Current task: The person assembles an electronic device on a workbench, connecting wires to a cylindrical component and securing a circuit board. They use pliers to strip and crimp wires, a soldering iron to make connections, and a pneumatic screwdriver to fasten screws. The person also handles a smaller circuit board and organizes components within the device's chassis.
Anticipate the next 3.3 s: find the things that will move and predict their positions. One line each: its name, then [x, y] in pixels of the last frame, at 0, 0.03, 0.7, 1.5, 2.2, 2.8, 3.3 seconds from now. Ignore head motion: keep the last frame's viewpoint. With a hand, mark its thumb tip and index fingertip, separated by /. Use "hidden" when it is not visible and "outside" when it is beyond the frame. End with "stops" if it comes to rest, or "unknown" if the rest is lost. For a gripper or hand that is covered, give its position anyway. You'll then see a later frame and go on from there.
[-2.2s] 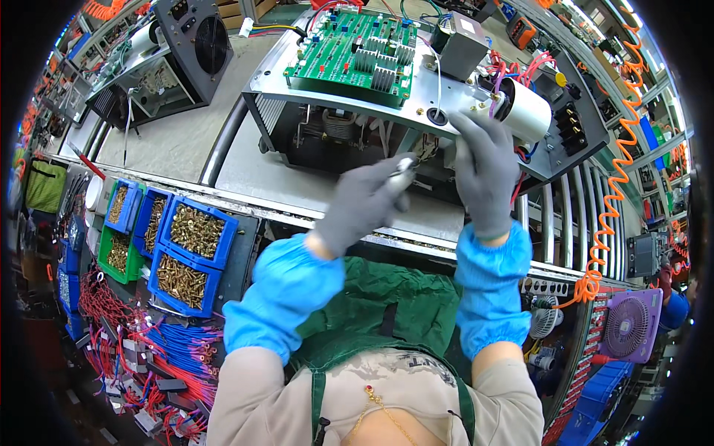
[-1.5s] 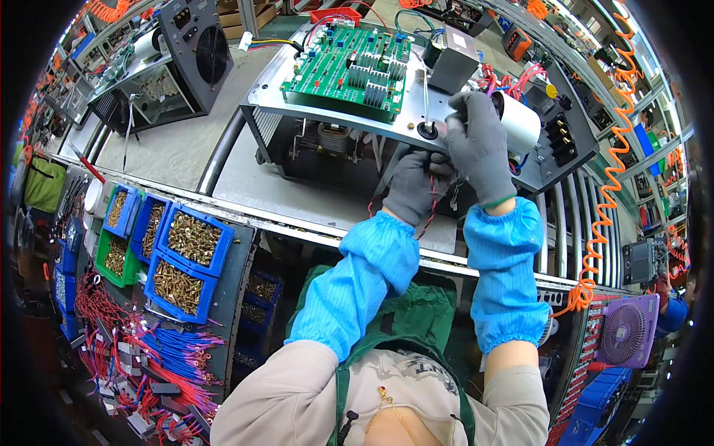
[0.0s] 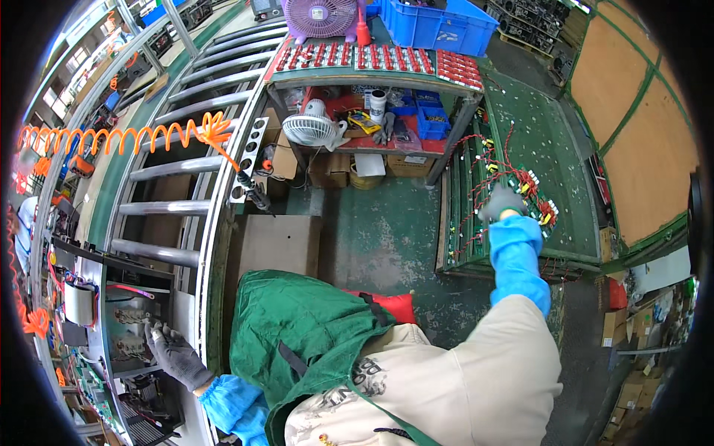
small green circuit board with yellow transformer: [520, 187] [520, 187] [496, 148] [174, 371] [224, 390] [223, 392] [185, 384]
left hand: [153, 336]/[149, 322] [153, 334]/[149, 321] [173, 315]/[167, 302] [198, 364]/[192, 342] [241, 387]/[229, 374] [239, 388]/[227, 377] [206, 378]/[192, 367]
right hand: [484, 208]/[495, 186] [487, 216]/[498, 191] [505, 156]/[507, 123] [183, 344]/[165, 322] [137, 343]/[143, 339] [127, 343]/[132, 344] [115, 356]/[109, 340]

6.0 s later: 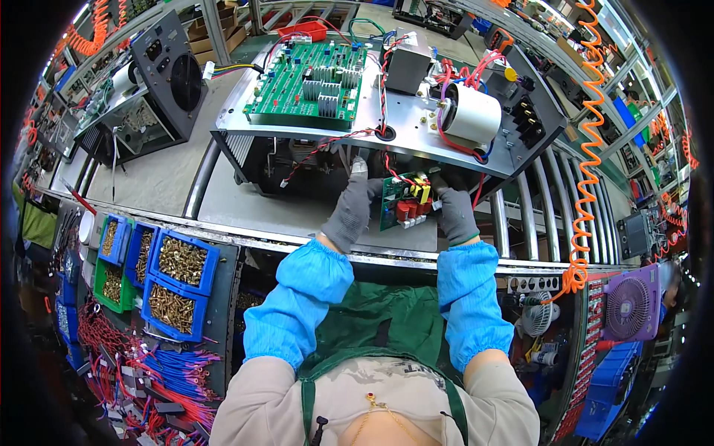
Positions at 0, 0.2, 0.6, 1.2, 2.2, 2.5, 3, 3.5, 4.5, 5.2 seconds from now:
small green circuit board with yellow transformer: [407, 201] [411, 200] [415, 201] [406, 202] [409, 196] [411, 182] [414, 180] [415, 181] [419, 179] [407, 176]
left hand: [372, 169]/[400, 180] [377, 172]/[403, 179] [384, 186]/[401, 181] [397, 202]/[403, 188] [383, 196]/[383, 192] [389, 208]/[376, 189] [384, 207]/[373, 203] [395, 216]/[390, 210] [386, 226]/[378, 206] [133, 267]/[127, 265]
right hand: [437, 190]/[433, 179] [440, 188]/[436, 176] [441, 192]/[434, 187] [437, 184]/[433, 178] [436, 182]/[435, 174] [440, 173]/[442, 172] [452, 187]/[451, 189] [451, 188]/[452, 190] [446, 178]/[465, 166] [484, 211]/[490, 190]

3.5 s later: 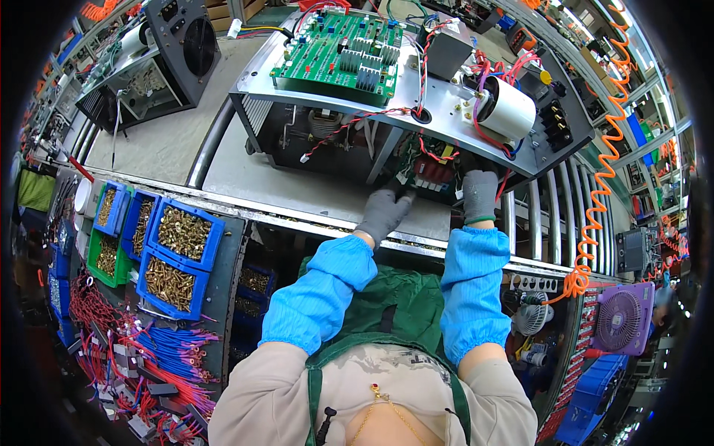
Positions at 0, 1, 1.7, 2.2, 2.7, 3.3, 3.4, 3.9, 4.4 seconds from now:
pneumatic screwdriver with orange coiled hose: [514, 300] [514, 300] [514, 300] [514, 300] [519, 301] [429, 290] [430, 296] [413, 300] [403, 298]
handful of brass screws: hidden hidden hidden hidden [86, 251] [386, 267] [383, 257] [367, 211] [363, 203]
left hand: [407, 200]/[402, 194] [403, 211]/[395, 189] [128, 240]/[122, 238] [108, 238]/[102, 241] [84, 242]/[84, 247] [398, 249]/[408, 254] [410, 252]/[420, 256] [365, 197]/[376, 194] [362, 192]/[373, 201]
right hand: [466, 178]/[466, 180] [463, 168]/[482, 157] [498, 205]/[506, 184] [527, 266]/[532, 254] [522, 315]/[528, 302] [436, 332]/[438, 303] [442, 333]/[423, 301] [441, 314]/[416, 275] [409, 314]/[414, 270]

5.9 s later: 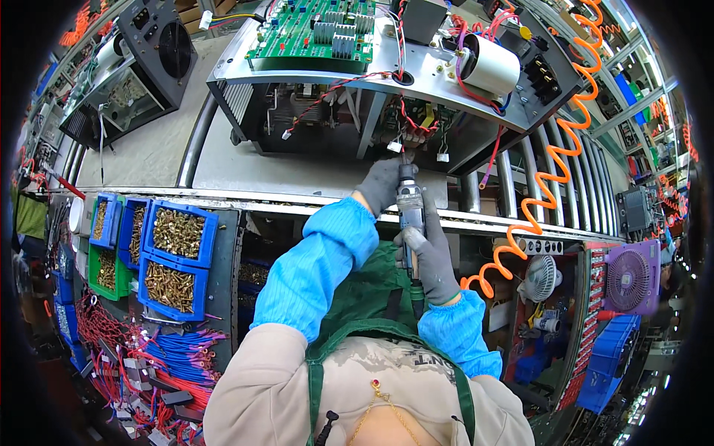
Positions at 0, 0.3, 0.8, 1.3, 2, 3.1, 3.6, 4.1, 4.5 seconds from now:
pneumatic screwdriver with orange coiled hose: [411, 223] [413, 225] [407, 226] [404, 221] [406, 257] [408, 259] [410, 233] [393, 227] [398, 225]
left hand: [408, 159]/[409, 165] [402, 154]/[416, 159] [395, 150]/[414, 153] [398, 149]/[404, 157] [366, 151]/[373, 156] [366, 155]/[373, 156] [391, 171]/[376, 173] [368, 160]/[372, 166] [368, 156]/[373, 159]
right hand: [412, 231]/[427, 193] [428, 220]/[412, 198] [426, 215]/[404, 205] [419, 212]/[408, 194] [414, 264]/[416, 225] [416, 268]/[416, 229] [422, 236]/[426, 202] [404, 221]/[413, 194] [407, 228]/[416, 198]

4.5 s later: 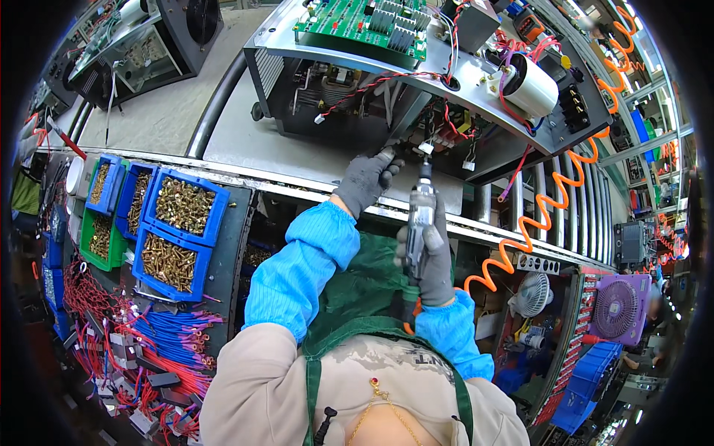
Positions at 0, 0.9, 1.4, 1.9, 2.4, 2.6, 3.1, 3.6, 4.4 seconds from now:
pneumatic screwdriver with orange coiled hose: [419, 226] [427, 265] [431, 267] [437, 260] [433, 250] [428, 240] [426, 224] [413, 229] [452, 237]
left hand: [390, 151]/[394, 155] [403, 151]/[407, 163] [407, 155]/[405, 169] [412, 163]/[403, 163] [415, 160]/[403, 161] [416, 152]/[410, 151] [418, 164]/[409, 166] [395, 148]/[387, 146] [421, 173]/[425, 179]
right hand: [427, 230]/[434, 201] [446, 271]/[428, 237] [437, 276]/[437, 236] [447, 265]/[446, 231] [440, 257]/[445, 225] [429, 249]/[443, 215] [414, 237]/[442, 198] [414, 220]/[432, 197] [464, 238]/[464, 210]

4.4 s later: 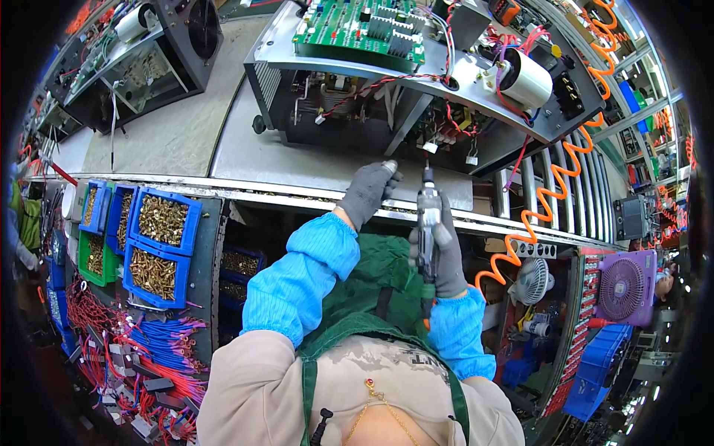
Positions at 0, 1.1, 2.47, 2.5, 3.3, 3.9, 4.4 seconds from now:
pneumatic screwdriver with orange coiled hose: [428, 229] [461, 257] [456, 232] [456, 232] [459, 237] [463, 258] [466, 260]
left hand: [394, 165]/[400, 171] [429, 161]/[419, 161] [432, 165]/[426, 164] [432, 165]/[426, 164] [418, 166]/[418, 162] [436, 153]/[437, 164] [440, 170]/[434, 171]
right hand: [439, 229]/[442, 199] [473, 261]/[465, 229] [468, 234]/[462, 206] [470, 233]/[461, 206] [474, 241]/[465, 212] [471, 263]/[469, 231] [478, 265]/[468, 233]

